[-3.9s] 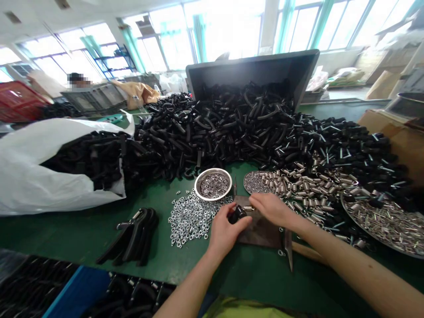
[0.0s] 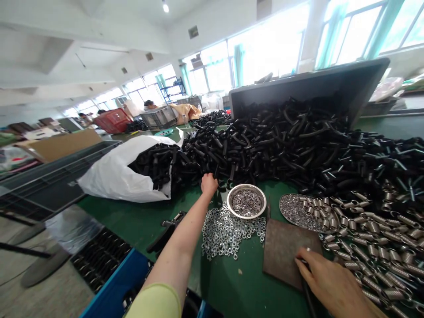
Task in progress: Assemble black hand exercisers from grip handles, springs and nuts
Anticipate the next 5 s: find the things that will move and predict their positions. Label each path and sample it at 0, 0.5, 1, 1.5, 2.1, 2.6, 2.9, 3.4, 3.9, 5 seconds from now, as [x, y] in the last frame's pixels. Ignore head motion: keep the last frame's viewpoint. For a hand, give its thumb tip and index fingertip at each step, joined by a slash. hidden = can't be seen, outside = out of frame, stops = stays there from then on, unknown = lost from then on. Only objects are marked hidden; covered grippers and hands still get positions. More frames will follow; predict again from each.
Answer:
black grip handle with spring: [309, 290] [310, 292] [314, 293] [321, 313] [309, 313] [290, 306] [295, 314] [293, 281] stops
black hooked grip handle: hidden [212, 181] [216, 189] [279, 272] [274, 270] [270, 267] [270, 269] [270, 262] stops
left hand: [219, 181]/[218, 177] [215, 178]/[210, 170] [227, 198]/[224, 197] [314, 291]/[295, 261] [308, 282]/[291, 248] [297, 295]/[278, 239] [300, 306]/[277, 246] [262, 226]/[262, 218] [244, 204]/[246, 204] [276, 236]/[272, 237]
right hand: [302, 260]/[301, 264] [302, 259]/[301, 262] [306, 262]/[301, 261] [326, 268]/[317, 267] [311, 279]/[301, 266] [285, 259]/[281, 265] [284, 266]/[286, 272] [281, 231]/[286, 236] [244, 202]/[246, 197] [286, 236]/[277, 233]

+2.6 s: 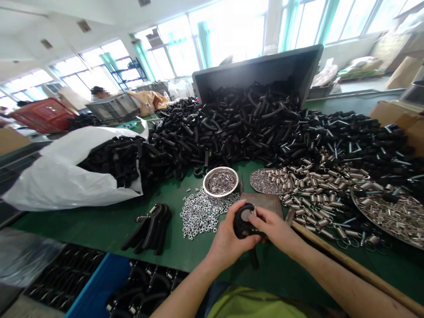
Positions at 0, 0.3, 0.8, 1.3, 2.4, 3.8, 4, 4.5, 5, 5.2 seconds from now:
wooden-handled hammer: [341, 255] [341, 255] hidden hidden hidden [298, 240] [298, 240] [350, 255] [312, 236] [312, 236]
black grip handle with spring: [253, 247] [258, 252] [258, 232] [258, 232] [258, 232] [259, 235] [259, 235] [232, 216] [248, 222] [246, 228]
black hooked grip handle: [240, 226] [240, 229] [242, 225] [242, 225] [242, 225] [243, 219] [244, 219] [249, 224] [264, 223] [264, 228]
left hand: [257, 238]/[244, 202] [260, 245]/[243, 208] [234, 198]/[234, 192] [219, 184]/[221, 185] [245, 203]/[242, 205] [248, 224]/[246, 214] [247, 223]/[246, 212] [250, 216]/[251, 213] [267, 231]/[264, 217] [260, 196]/[260, 191]
right hand: [248, 215]/[247, 221] [249, 221]/[252, 226] [249, 199]/[253, 202] [218, 182]/[220, 178] [253, 202]/[247, 201] [277, 227]/[267, 213] [277, 228]/[268, 215] [322, 243]/[315, 226] [293, 207]/[289, 205] [272, 186]/[271, 187]

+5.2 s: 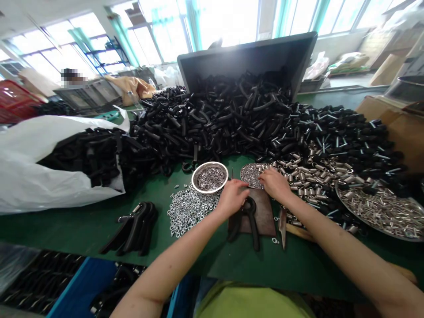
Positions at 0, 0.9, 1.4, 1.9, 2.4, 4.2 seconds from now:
wooden-handled hammer: [313, 238] [313, 238] [313, 238] [313, 238] [313, 238] [288, 236]
left hand: [249, 192]/[249, 187] [243, 195]/[241, 194] [234, 212]/[233, 212] [245, 212]/[245, 211] [245, 211]/[244, 210] [237, 223]/[238, 221]
right hand: [262, 181]/[260, 182] [255, 185]/[252, 184] [245, 196]/[244, 197] [245, 197]/[244, 198] [248, 200]/[244, 194] [274, 219]/[266, 209]

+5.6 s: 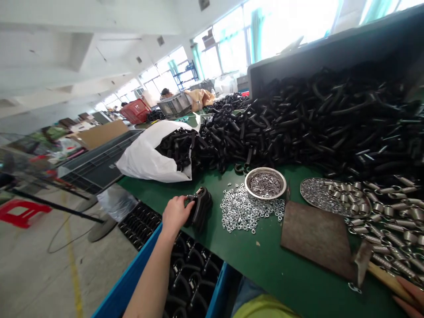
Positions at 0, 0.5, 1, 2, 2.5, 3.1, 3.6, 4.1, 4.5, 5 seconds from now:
black grip handle: hidden hidden [281, 156] [261, 220] [301, 241] [303, 252] [319, 263] [290, 247] [302, 253] [329, 272]
steel coil spring: hidden hidden hidden [372, 215] [342, 246] [339, 238] [334, 243] [301, 222] [316, 227] [341, 241]
left hand: [193, 199]/[190, 199] [282, 155]/[286, 157] [287, 153]/[283, 151] [264, 213]/[271, 210] [328, 246]/[322, 238] [326, 249]/[318, 248] [355, 273]/[339, 262] [303, 232]/[305, 243] [313, 231]/[320, 246] [333, 237]/[348, 265]

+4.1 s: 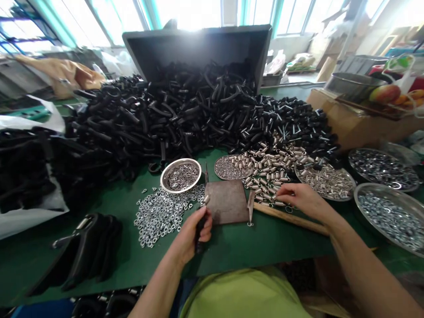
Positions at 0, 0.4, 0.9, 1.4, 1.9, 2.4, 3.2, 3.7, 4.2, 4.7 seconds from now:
black grip handle: [200, 228] [210, 227] [225, 231] [214, 226] [216, 222] [215, 220] [209, 218] [207, 218] [208, 206] [219, 210]
steel coil spring: [207, 201] [218, 199] [230, 202] [222, 200] [216, 197] [204, 196] [199, 195] [197, 194] [208, 186] hidden
adjusting bolt with black knob: hidden hidden hidden hidden hidden [237, 188] [218, 203] [215, 204] [218, 204] [223, 213]
left hand: [208, 209]/[212, 216] [215, 204]/[223, 212] [224, 202]/[237, 216] [217, 201]/[226, 214] [209, 197]/[223, 207] [209, 197]/[213, 204] [204, 200]/[208, 204] [202, 200]/[207, 198] [214, 202]/[204, 197] [228, 219]/[218, 203]
right hand: [277, 198]/[276, 200] [291, 209]/[291, 213] [231, 208]/[229, 209] [253, 175]/[250, 177] [286, 139]/[282, 141] [246, 190]/[241, 186] [218, 199]/[219, 205] [218, 200]/[213, 197] [218, 195]/[219, 200] [190, 177]/[191, 179]

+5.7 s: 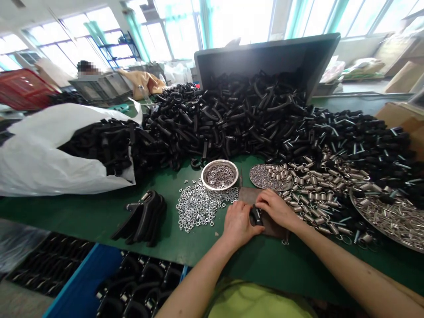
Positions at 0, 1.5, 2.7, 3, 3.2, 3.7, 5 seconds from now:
wooden-handled hammer: [336, 250] [336, 250] [336, 250] [336, 250] [349, 259] [319, 240] [319, 229]
black grip handle: [254, 216] [257, 217] [255, 215] [256, 217] [255, 217] [255, 217] [277, 237]
left hand: [263, 230]/[255, 210] [266, 227]/[259, 204] [266, 226]/[261, 204] [264, 231]/[256, 209] [264, 231]/[256, 209] [264, 231]/[256, 210] [198, 167]/[202, 162]
right hand: [257, 202]/[259, 206] [268, 177]/[268, 178] [264, 210]/[264, 211] [297, 226]/[296, 219] [322, 244]/[322, 238] [295, 225]/[283, 210] [274, 216]/[271, 219]

